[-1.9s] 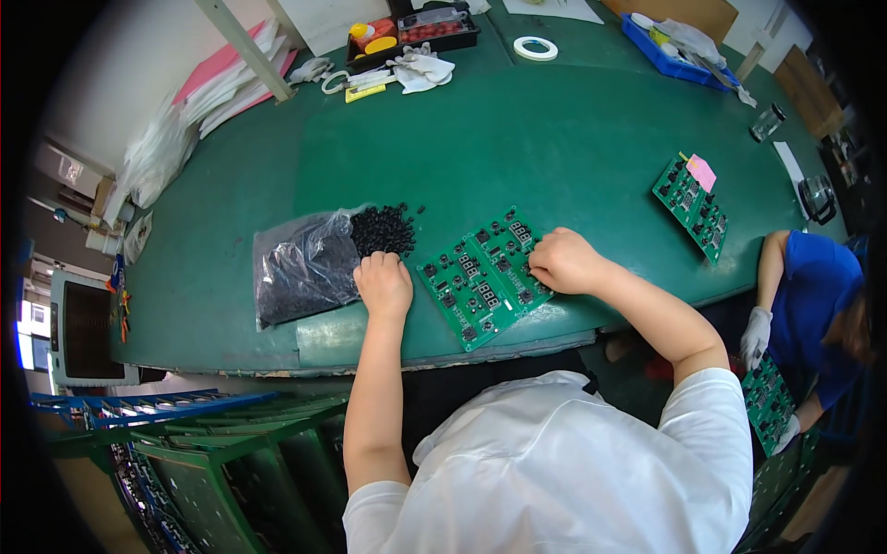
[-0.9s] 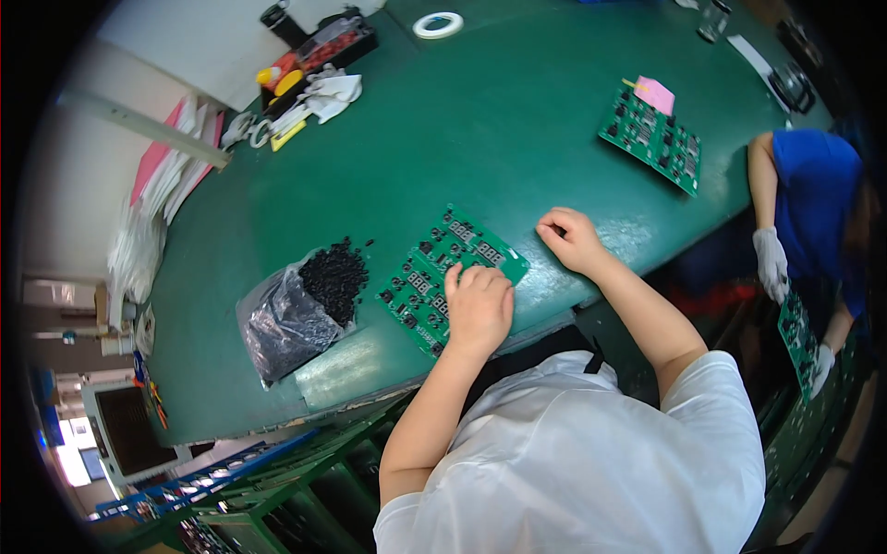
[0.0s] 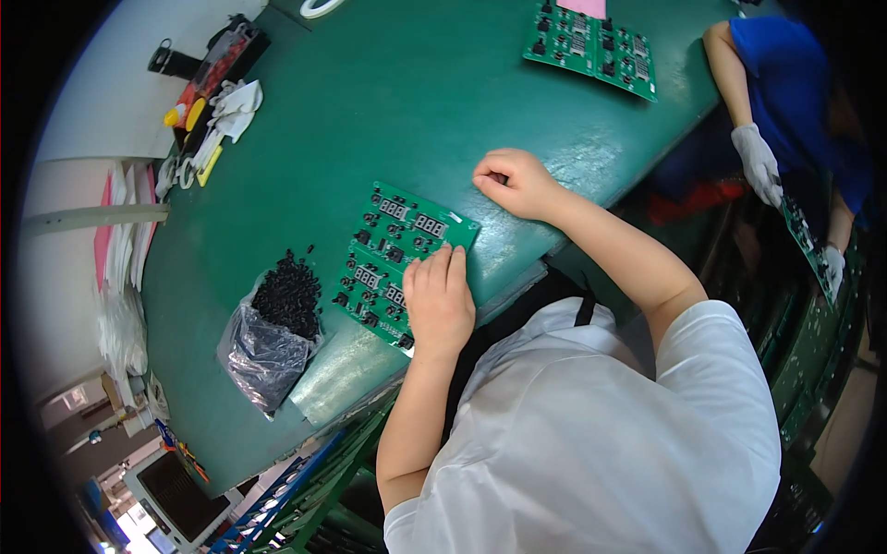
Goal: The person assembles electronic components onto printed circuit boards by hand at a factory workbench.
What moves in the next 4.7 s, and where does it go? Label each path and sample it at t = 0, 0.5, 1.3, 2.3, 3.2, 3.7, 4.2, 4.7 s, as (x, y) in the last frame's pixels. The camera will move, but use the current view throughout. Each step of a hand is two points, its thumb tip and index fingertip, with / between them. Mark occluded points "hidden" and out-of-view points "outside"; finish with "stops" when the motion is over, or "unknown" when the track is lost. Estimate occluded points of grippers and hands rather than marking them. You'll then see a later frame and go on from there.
green circuit board with digit displays: (405, 267) (405, 258) (407, 272) (409, 279) (418, 269) (423, 269) (320, 397) outside
left hand: (459, 275)/(460, 252) (454, 304)/(441, 285) (408, 335)/(367, 332) (413, 334)/(373, 332) (377, 319)/(373, 313) (389, 315)/(384, 318) (314, 445)/(315, 454) outside
right hand: (477, 184)/(481, 184) (459, 215)/(449, 187) (438, 255)/(421, 223) (413, 260)/(382, 227) (479, 179)/(475, 170) (498, 212)/(490, 202) (477, 142)/(468, 129) (437, 169)/(430, 160)

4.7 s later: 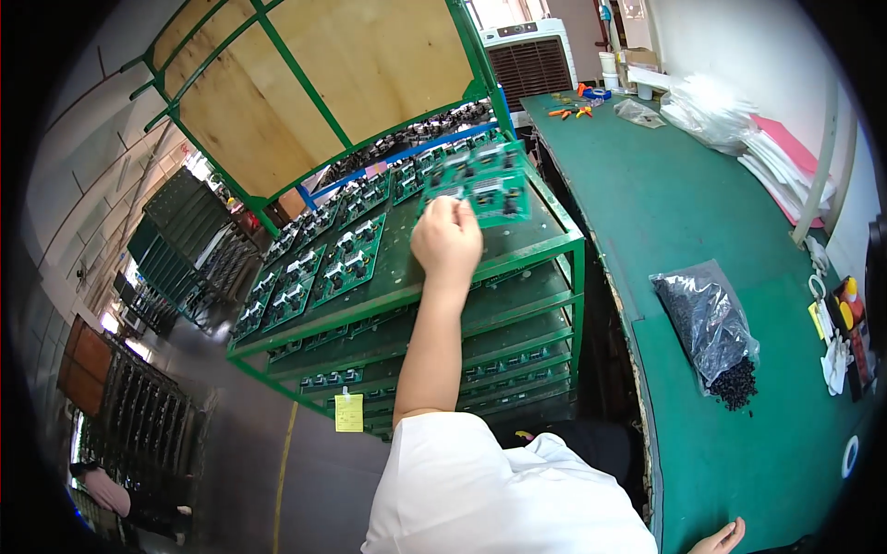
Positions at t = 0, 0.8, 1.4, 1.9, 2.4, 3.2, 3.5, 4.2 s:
green circuit board with digit displays: (475, 184) (427, 216) hidden hidden hidden hidden hidden hidden
left hand: (467, 205)/(459, 214) (418, 234)/(412, 241) (410, 239)/(399, 247) (580, 253)/(565, 241) (619, 321)/(620, 311) (709, 403)/(709, 399) (712, 418)/(713, 415) (697, 466)/(697, 461)
right hand: (733, 523)/(738, 519) (729, 520)/(734, 515) (710, 534)/(715, 531) unknown

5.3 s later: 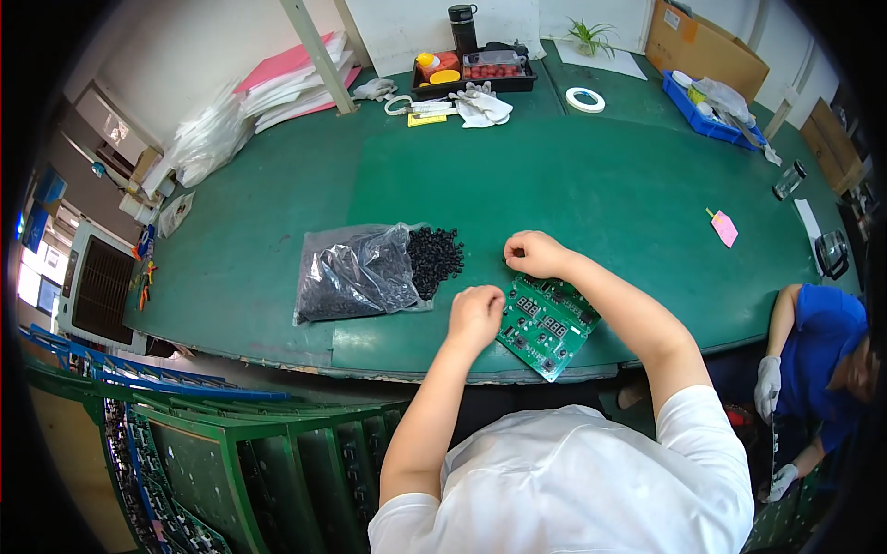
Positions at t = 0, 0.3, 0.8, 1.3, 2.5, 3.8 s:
left hand: (500, 301)/(498, 300) (509, 307)/(505, 307) (506, 303)/(505, 304) (506, 309)/(505, 308) (509, 285)/(506, 288) (462, 272)/(460, 273)
right hand: (510, 264)/(510, 261) (519, 282)/(519, 278) (516, 285)/(516, 280) (517, 282)/(517, 279) (545, 249)/(544, 250) (545, 270)/(547, 268)

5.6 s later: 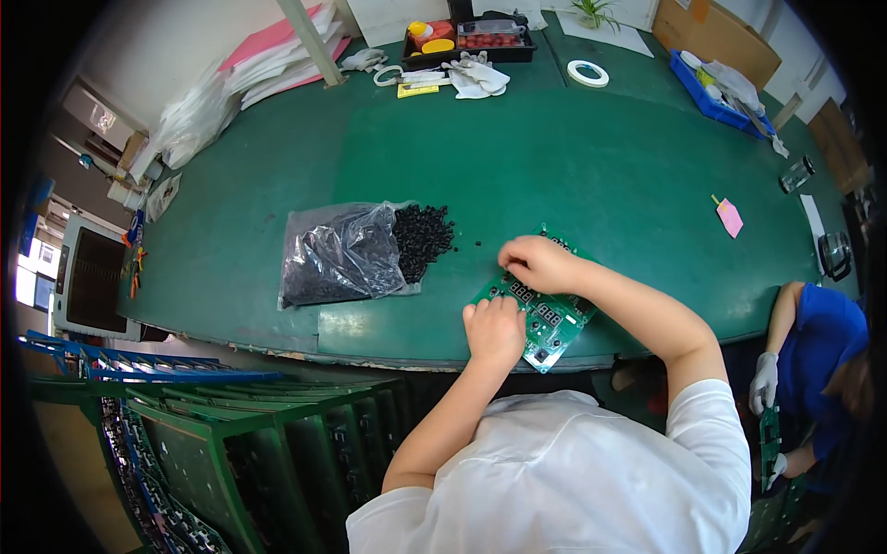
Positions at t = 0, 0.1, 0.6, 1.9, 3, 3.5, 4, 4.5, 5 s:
left hand: (522, 313)/(514, 318) (521, 314)/(514, 319) (454, 256)/(449, 252) (526, 278)/(522, 281) (454, 247)/(451, 245) (467, 248)/(469, 244) (535, 293)/(535, 291) (534, 289)/(533, 288) (438, 267)/(433, 264)
right hand: (506, 266)/(500, 261) (526, 296)/(522, 293) (525, 312)/(525, 307) (463, 224)/(464, 223) (529, 284)/(533, 283) (507, 252)/(511, 252) (482, 229)/(478, 226) (548, 242)/(546, 241) (542, 243)/(541, 244)

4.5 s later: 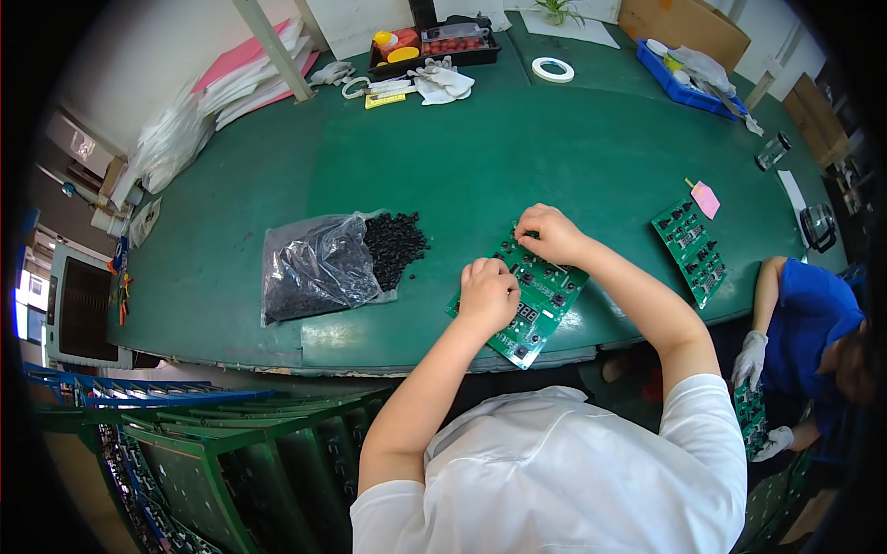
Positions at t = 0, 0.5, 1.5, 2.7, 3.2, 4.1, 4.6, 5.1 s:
left hand: (510, 288)/(509, 287) (413, 274)/(409, 271) (519, 333)/(514, 332) (426, 242)/(425, 240) (470, 301)/(469, 297) (492, 310)/(490, 306) (520, 326)/(517, 326) (517, 326)/(516, 327)
right hand: (520, 241)/(519, 239) (514, 242)/(514, 243) (420, 257)/(424, 254) (515, 224)/(514, 224) (474, 218)/(471, 214) (474, 215)/(470, 215) (551, 239)/(550, 239) (531, 230)/(531, 229)

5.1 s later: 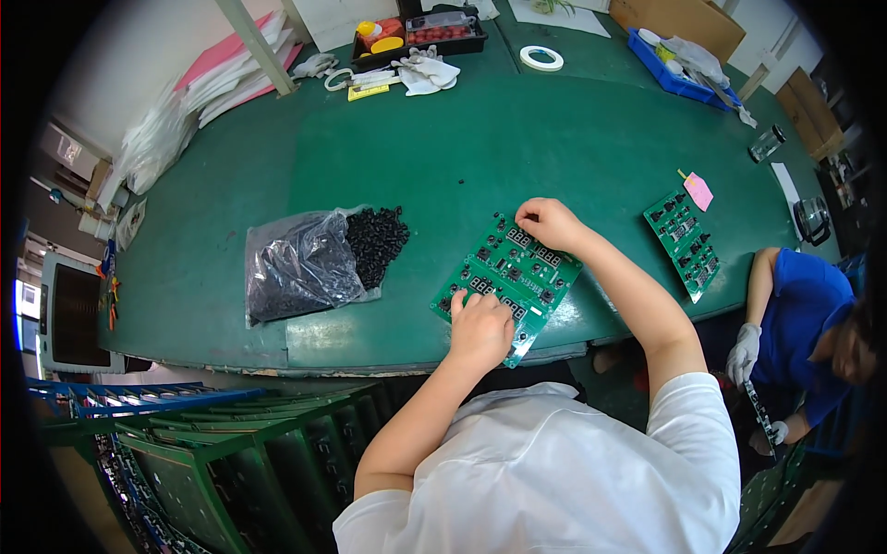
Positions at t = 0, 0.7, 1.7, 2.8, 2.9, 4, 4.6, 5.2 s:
left hand: (506, 322)/(505, 323) (408, 237)/(405, 235) (431, 236)/(429, 234) (513, 263)/(514, 264) (515, 262)/(515, 263) (401, 221)/(401, 221) (412, 238)/(410, 239) (527, 256)/(522, 256)
right hand: (520, 223)/(519, 222) (525, 229)/(521, 229) (528, 223)/(531, 225) (463, 189)/(462, 180) (461, 186)/(460, 177) (538, 243)/(538, 241) (535, 226)/(535, 229) (543, 214)/(541, 219)

